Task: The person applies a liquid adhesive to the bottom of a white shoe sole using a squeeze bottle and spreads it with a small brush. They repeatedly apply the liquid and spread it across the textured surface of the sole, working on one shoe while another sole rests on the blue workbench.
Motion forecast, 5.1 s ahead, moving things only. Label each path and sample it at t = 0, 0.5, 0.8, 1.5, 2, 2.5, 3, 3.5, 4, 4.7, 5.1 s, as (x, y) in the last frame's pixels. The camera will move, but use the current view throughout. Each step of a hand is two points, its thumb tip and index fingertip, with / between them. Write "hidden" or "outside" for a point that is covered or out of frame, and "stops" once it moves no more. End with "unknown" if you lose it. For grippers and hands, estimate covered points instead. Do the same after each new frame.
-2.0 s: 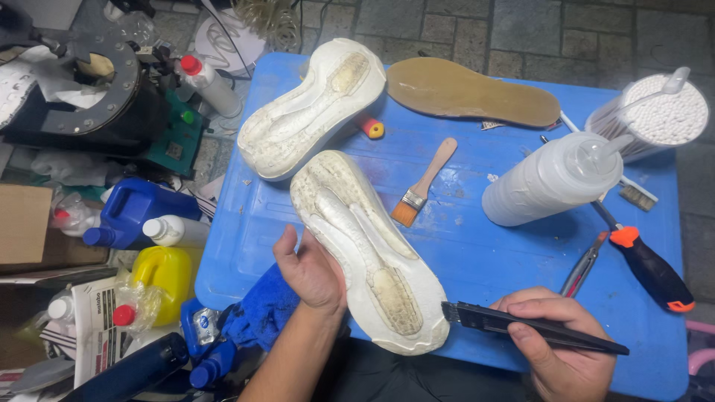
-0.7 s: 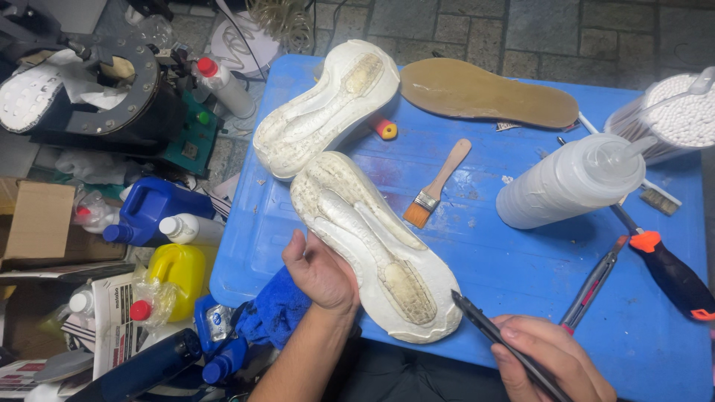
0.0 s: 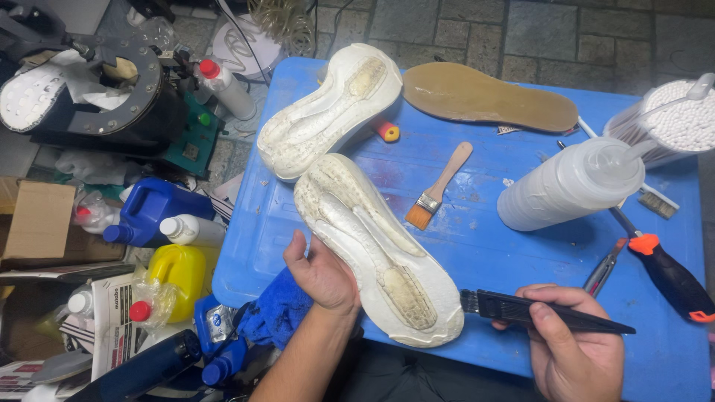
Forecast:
white shoe with sole facing up: (377, 250) (377, 248) (375, 244) (387, 247) (383, 257) (337, 246) (327, 248) (333, 248) stops
small black brush: (544, 313) (565, 327) (586, 332) (504, 339) (499, 323) (541, 304) (531, 254) (568, 270) (584, 277) (614, 294) (627, 312)
translucent white squeeze bottle: (571, 184) (571, 184) (571, 184) (571, 184) (571, 184) (571, 184) (574, 189) (570, 218) (560, 225) (584, 242) (591, 258)
left hand: (295, 234)/(341, 193) (294, 235)/(340, 191) (292, 232)/(337, 187) (295, 252)/(319, 195) (418, 295)/(389, 251) (373, 266)/(341, 234) (359, 262)/(333, 235) (363, 261)/(334, 233) (367, 261)/(338, 232) (364, 255)/(339, 226) (364, 255)/(338, 228)
right hand: (540, 309)/(532, 295) (545, 321)/(545, 312) (569, 325)/(573, 315) (490, 322)/(477, 309) (482, 309)/(464, 303) (558, 276)/(515, 265) (613, 208)/(506, 196) (589, 239)/(559, 221) (548, 251)/(565, 218) (574, 268)/(589, 230) (584, 284)/(608, 235)

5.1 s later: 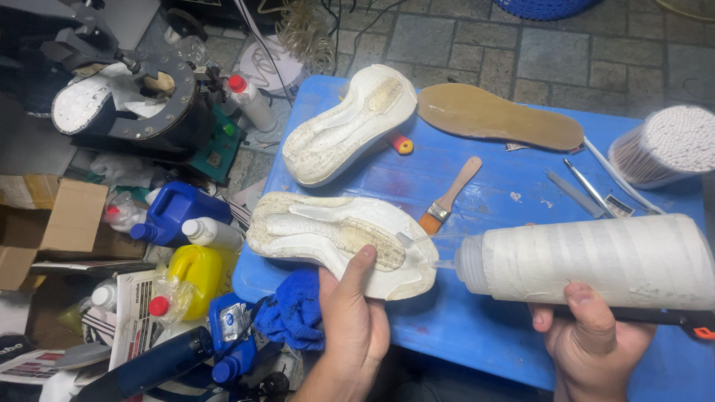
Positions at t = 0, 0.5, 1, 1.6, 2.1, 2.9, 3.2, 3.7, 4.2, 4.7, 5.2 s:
white shoe with sole facing up: (344, 242) (346, 241) (351, 240) (359, 244) (356, 248) (362, 253) (362, 253) (359, 249) (364, 240) stops
small black brush: (620, 315) (564, 288) (502, 283) (533, 270) (533, 278) (506, 257) (512, 255) (524, 276) (535, 290) (513, 297) (501, 279)
translucent white squeeze bottle: (585, 261) (556, 240) (500, 231) (567, 197) stops
left hand: (368, 251)/(345, 227) (370, 250)/(350, 225) (374, 251)/(353, 224) (382, 261)/(365, 235) (381, 269)/(363, 240) (384, 275)/(366, 245) (383, 274)/(367, 242) (377, 268)/(366, 239) (379, 256)/(377, 231) (370, 252)/(371, 228) (366, 254)/(371, 228)
right hand: (578, 286)/(604, 241) (581, 253)/(546, 241) (543, 218)/(512, 217) (597, 215)/(505, 221) (603, 261)/(538, 254) (499, 264)/(505, 242) (508, 261)/(518, 240) (519, 278)/(531, 266) (531, 290)/(555, 281) (512, 300)/(531, 291) (515, 281)/(518, 272)

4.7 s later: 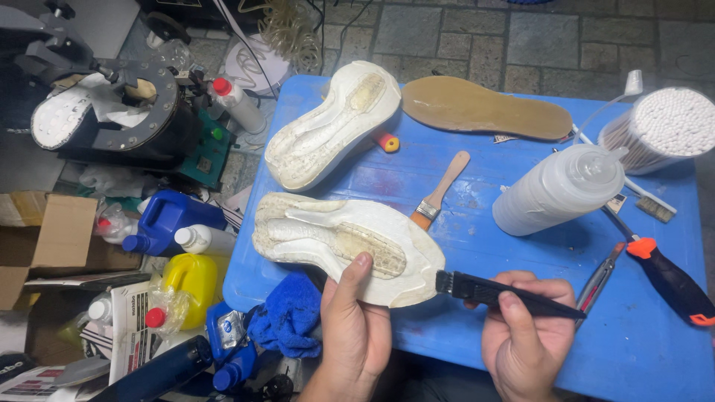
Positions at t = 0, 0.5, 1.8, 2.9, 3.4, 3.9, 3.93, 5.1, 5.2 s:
white shoe with sole facing up: (349, 246) (352, 247) (359, 245) (383, 276) (402, 297) (420, 290) (419, 291) (409, 269) (409, 269)
small black brush: (508, 296) (497, 277) (534, 306) (546, 329) (603, 309) (597, 303) (592, 314) (558, 274) (563, 268)
translucent white squeeze bottle: (559, 190) (559, 190) (559, 190) (559, 190) (559, 190) (559, 190) (559, 190) (544, 222) (530, 227)
left hand: (360, 258)/(362, 232) (356, 260)/(362, 232) (377, 258)/(373, 233) (425, 301)/(395, 267) (437, 344)/(410, 290) (408, 325)/(405, 270) (397, 302)/(404, 263) (355, 216)/(407, 229) (352, 214)/(407, 228)
right hand: (508, 299)/(527, 289) (510, 279)/(513, 270) (518, 306)/(545, 301) (516, 312)/(540, 300) (608, 313)/(621, 298) (630, 282)/(616, 280) (624, 276)/(606, 275) (546, 250)/(540, 225) (517, 259)/(523, 234)

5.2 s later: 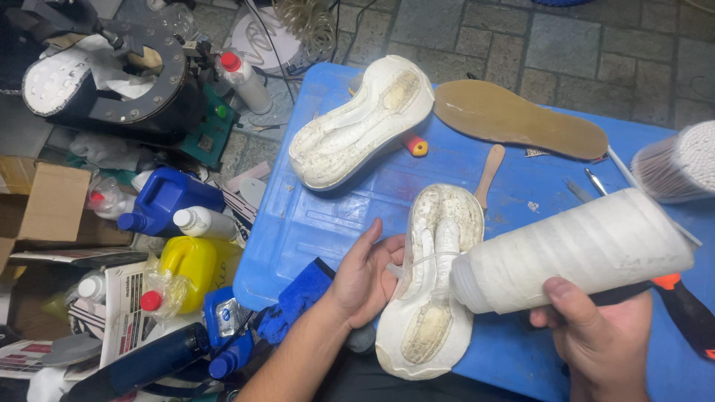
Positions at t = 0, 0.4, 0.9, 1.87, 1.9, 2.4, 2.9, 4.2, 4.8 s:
small black brush: (603, 297) (580, 303) (579, 299) (581, 238) (581, 237) (606, 231) (636, 263) (589, 316) (556, 321)
translucent white squeeze bottle: (572, 252) (543, 259) (548, 248) (555, 184) (556, 182) (581, 176) (608, 207) (597, 265) (593, 242)
right hand: (555, 283)/(559, 257) (513, 291)/(533, 261) (507, 281)/(535, 246) (506, 213)/(552, 173) (507, 211)/(553, 172) (529, 202)/(580, 159) (563, 231)/(590, 213) (611, 278)/(587, 257) (610, 237)/(514, 240)

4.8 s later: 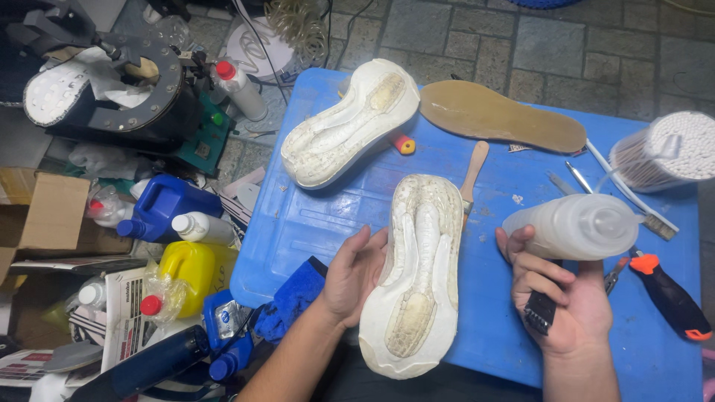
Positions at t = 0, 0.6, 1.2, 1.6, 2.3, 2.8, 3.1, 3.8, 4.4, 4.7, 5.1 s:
white shoe with sole facing up: (418, 276) (421, 273) (426, 277) (431, 280) (434, 281) (435, 282) (436, 283) (438, 284) (437, 287) stops
small black brush: (543, 308) (556, 358) (492, 287) (499, 291) (504, 289) (504, 283) (499, 251) (439, 251) (450, 287) (442, 288) (440, 232)
translucent white squeeze bottle: (572, 228) (567, 203) stops
left hand: (367, 224)/(421, 224) (374, 229)/(422, 224) (382, 229)/(430, 230) (387, 231)/(436, 233) (389, 233)/(439, 237) (390, 235)/(441, 236) (391, 234)/(441, 234) (393, 236)/(445, 238) stops
right hand: (591, 224)/(501, 231) (585, 323)/(529, 302) (471, 305)/(476, 287) (477, 308)/(483, 292) (479, 309)/(485, 293) (477, 300)/(488, 285) (479, 272)/(505, 236) (441, 272)/(416, 224) (460, 284)/(408, 264) (462, 282)/(406, 263) (453, 247)/(437, 217)

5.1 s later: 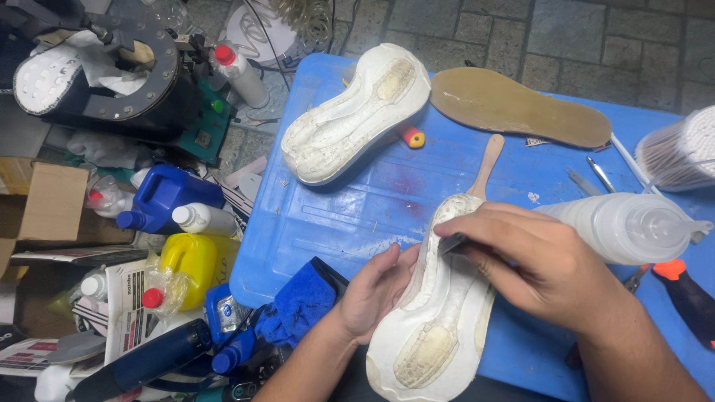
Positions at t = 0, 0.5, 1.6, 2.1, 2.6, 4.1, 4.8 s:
white shoe with sole facing up: (441, 298) (442, 298) (440, 291) (438, 294) (438, 295) (422, 296) (418, 295)
small black brush: (451, 243) (479, 207) (513, 213) (522, 240) (521, 235) (518, 196) (536, 210)
left hand: (395, 244)/(453, 247) (395, 247)/(455, 245) (383, 270)/(442, 235) (384, 277)/(445, 235) (389, 282)/(446, 237) (399, 288)/(430, 244) (382, 304)/(423, 242)
right hand: (465, 259)/(448, 228) (475, 224)/(483, 194) (499, 216)/(527, 205) (512, 230)/(532, 217) (521, 231)/(518, 214) (506, 205)/(524, 183) (515, 218)/(548, 199)

